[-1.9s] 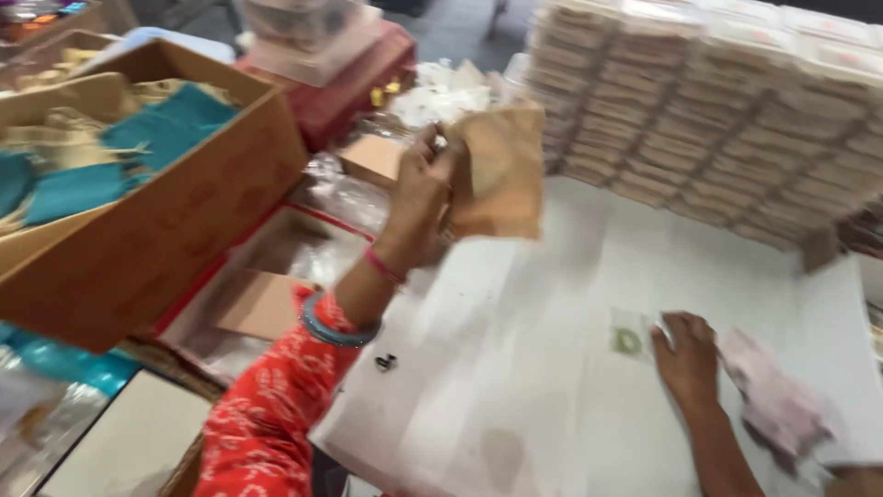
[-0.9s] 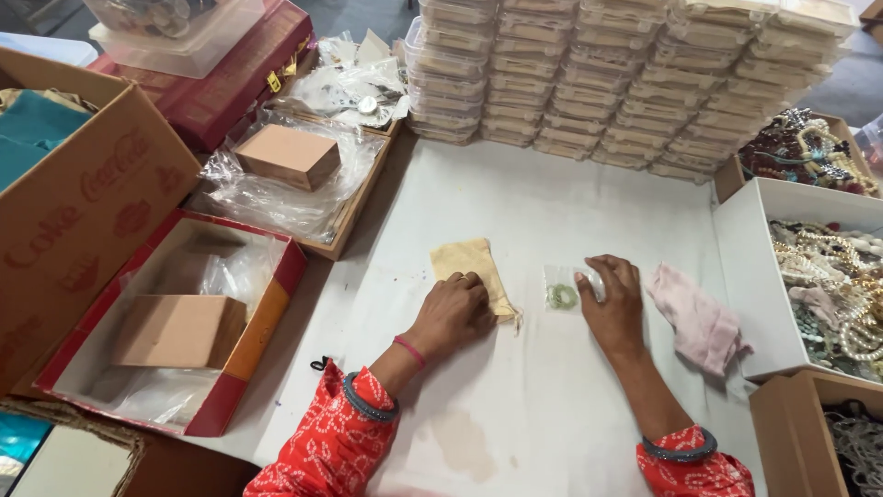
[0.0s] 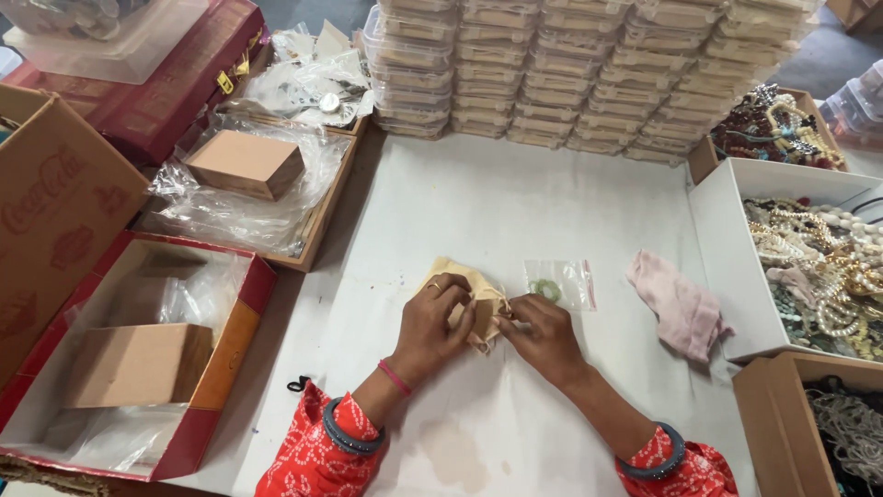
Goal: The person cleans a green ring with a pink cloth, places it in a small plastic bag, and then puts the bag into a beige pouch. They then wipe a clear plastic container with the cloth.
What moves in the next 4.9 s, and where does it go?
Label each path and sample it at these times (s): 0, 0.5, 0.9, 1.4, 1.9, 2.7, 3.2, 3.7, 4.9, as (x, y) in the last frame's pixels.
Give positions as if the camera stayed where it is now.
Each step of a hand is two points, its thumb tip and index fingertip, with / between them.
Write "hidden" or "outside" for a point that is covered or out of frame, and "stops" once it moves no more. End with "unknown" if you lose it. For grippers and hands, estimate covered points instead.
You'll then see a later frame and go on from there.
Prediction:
beige drawstring pouch: (464, 293) (476, 307) (486, 318) (489, 313) (487, 316) (486, 311) (486, 311) (483, 310) (478, 303)
small plastic bag with green ring: (559, 286) (559, 286) (559, 286) (559, 286) (559, 286) (565, 286) (575, 282) (558, 280) (547, 300)
left hand: (472, 303)/(464, 302) (497, 364)/(497, 271) (497, 356)/(491, 271) (489, 344)/(484, 266) (494, 348)/(490, 268) (492, 339)/(481, 260) (491, 341)/(481, 261) (489, 339)/(478, 258) (484, 333)/(470, 252)
right hand: (497, 320)/(505, 312) (508, 319)/(505, 294) (510, 323)/(505, 306) (509, 318)/(512, 308) (493, 338)/(501, 331) (583, 280)/(603, 277) (587, 275)/(605, 248) (560, 285)/(584, 271) (548, 305)/(551, 289)

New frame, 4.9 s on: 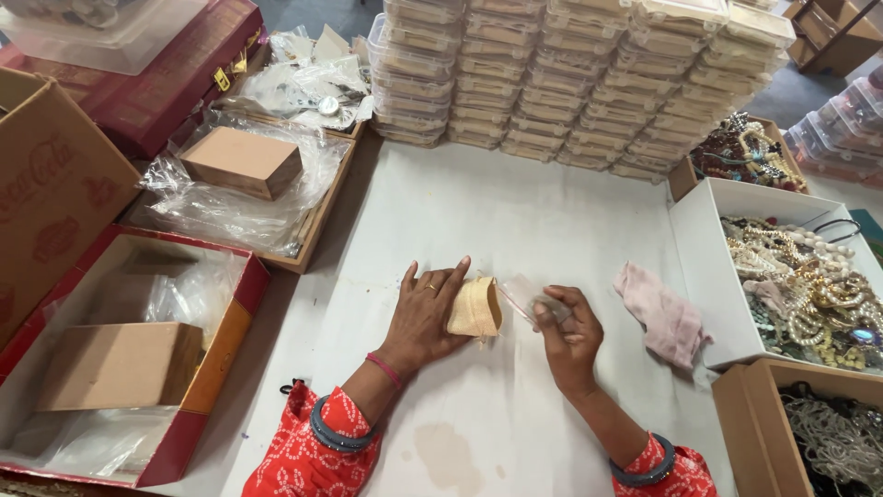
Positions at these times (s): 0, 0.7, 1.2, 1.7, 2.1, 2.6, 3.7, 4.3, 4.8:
beige drawstring pouch: (469, 306) (480, 331) (482, 335) (480, 338) (480, 339) (480, 328) (501, 291) (516, 294) (518, 292)
left hand: (474, 336)/(463, 256) (488, 356)/(493, 278) (488, 367)/(499, 286) (492, 368)/(499, 286) (491, 373)/(500, 289) (495, 371)/(493, 283) (464, 306)/(455, 266) (514, 331)/(520, 292) (513, 333)/(520, 295)
right hand: (537, 309)/(540, 294) (503, 332)/(494, 313) (496, 330)/(491, 322) (485, 350)/(472, 347) (489, 352)/(479, 352) (507, 330)/(485, 322) (499, 324)/(508, 281) (614, 295)/(638, 264) (606, 307)/(619, 282)

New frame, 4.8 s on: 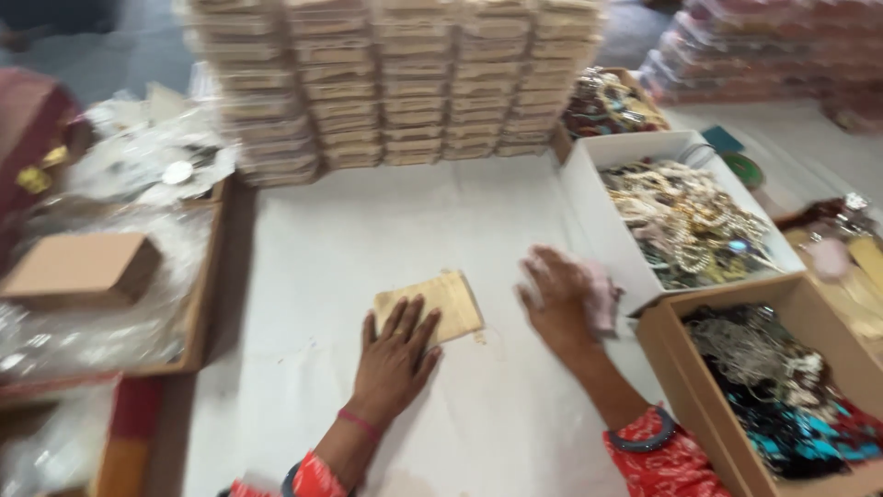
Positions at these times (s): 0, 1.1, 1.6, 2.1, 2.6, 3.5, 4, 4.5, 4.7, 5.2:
beige drawstring pouch: (430, 306) (422, 308) (418, 316) (418, 316) (418, 316) (418, 316) (428, 315) (466, 306) (474, 319) (470, 324)
left hand: (436, 350)/(433, 310) (423, 352)/(424, 311) (359, 330)/(348, 283) (51, 385)/outside outside (313, 334)/(295, 296) (437, 292)/(437, 279) (454, 283)/(452, 288) (461, 289)/(458, 277) (448, 304)/(460, 297)
right hand: (519, 291)/(523, 263) (481, 325)/(481, 293) (483, 326)/(481, 296) (478, 322)/(475, 293) (485, 325)/(477, 296) (487, 324)/(482, 294) (484, 323)/(479, 294) (499, 319)/(485, 291) (488, 319)/(481, 314) (499, 312)/(493, 304)

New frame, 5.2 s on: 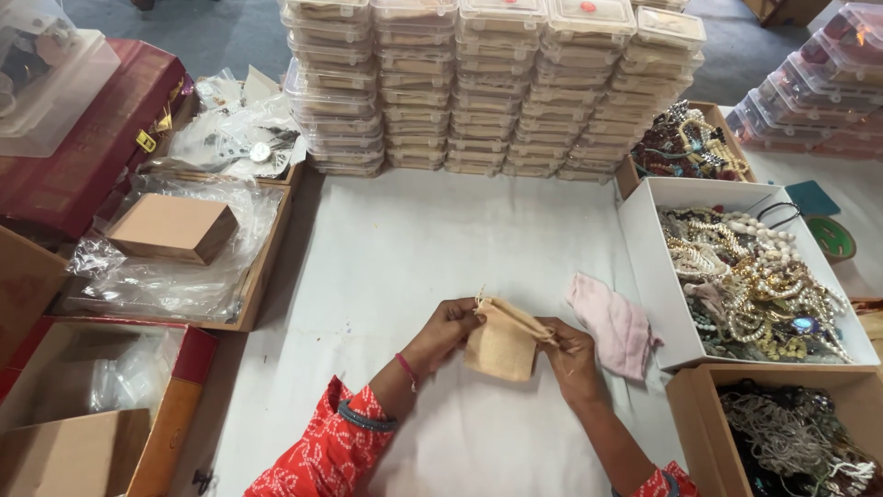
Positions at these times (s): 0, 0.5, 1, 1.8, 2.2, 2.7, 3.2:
beige drawstring pouch: (504, 341) (500, 338) (502, 330) (498, 327) (484, 333) (488, 333) (483, 311)
left hand: (485, 317)/(498, 313) (488, 321)/(490, 317) (491, 330)/(497, 291) (474, 313)/(479, 278) (470, 314)/(479, 290) (472, 320)/(476, 304) (376, 342)/(374, 316)
right hand: (536, 335)/(531, 326) (542, 329)/(533, 328) (531, 325)/(529, 308) (520, 333)/(520, 313) (493, 357)/(492, 316) (499, 305)/(492, 272) (482, 312)/(482, 275)

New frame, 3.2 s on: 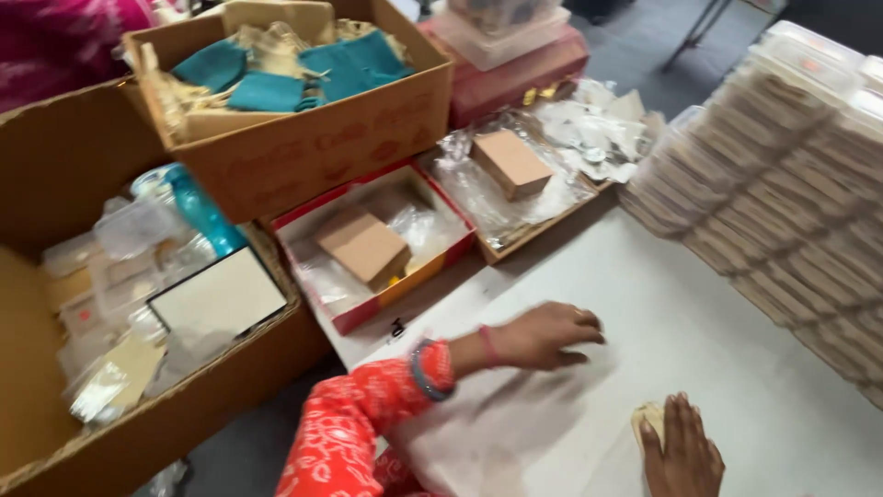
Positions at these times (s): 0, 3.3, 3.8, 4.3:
left hand: (583, 362)/(600, 343) (159, 333)/(142, 314) (187, 320)/(164, 312) (174, 286)/(172, 279)

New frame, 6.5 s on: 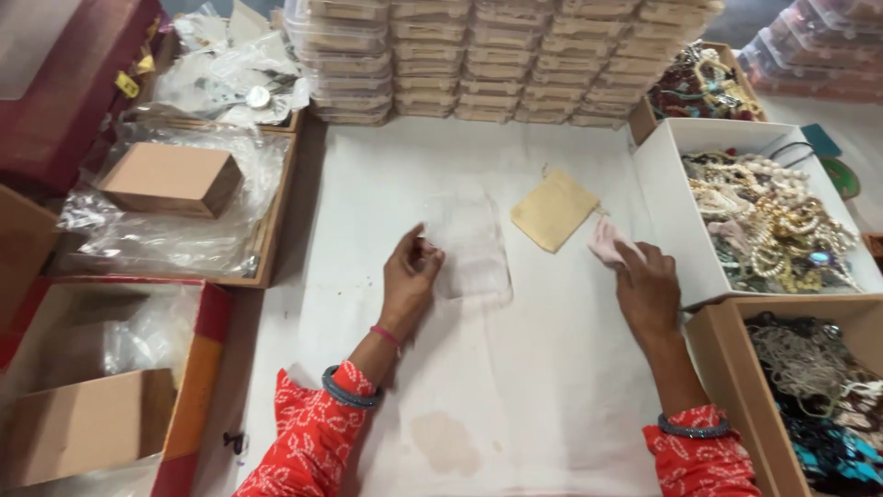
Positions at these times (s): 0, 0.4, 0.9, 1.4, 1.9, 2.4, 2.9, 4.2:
pink cloth: (610, 244) (506, 228) (501, 233) (490, 231) (505, 245) (501, 232) (493, 248) (463, 278)
clear plastic hinged container: (465, 248) (474, 267) (484, 262) (480, 264) (483, 264) (484, 265) (482, 266) (465, 259)
left hand: (440, 257)/(421, 226) (450, 271)/(454, 241) (458, 278)/(465, 242) (455, 281)/(463, 244) (456, 279)/(456, 238) (455, 281)/(461, 240) (451, 283)/(458, 239) (448, 255)/(452, 229)
right hand: (618, 271)/(617, 244) (522, 254)/(515, 228) (519, 261)/(504, 236) (504, 255)/(491, 226) (522, 265)/(508, 246) (513, 251)/(505, 226) (511, 272)/(501, 255) (473, 292)/(469, 259)

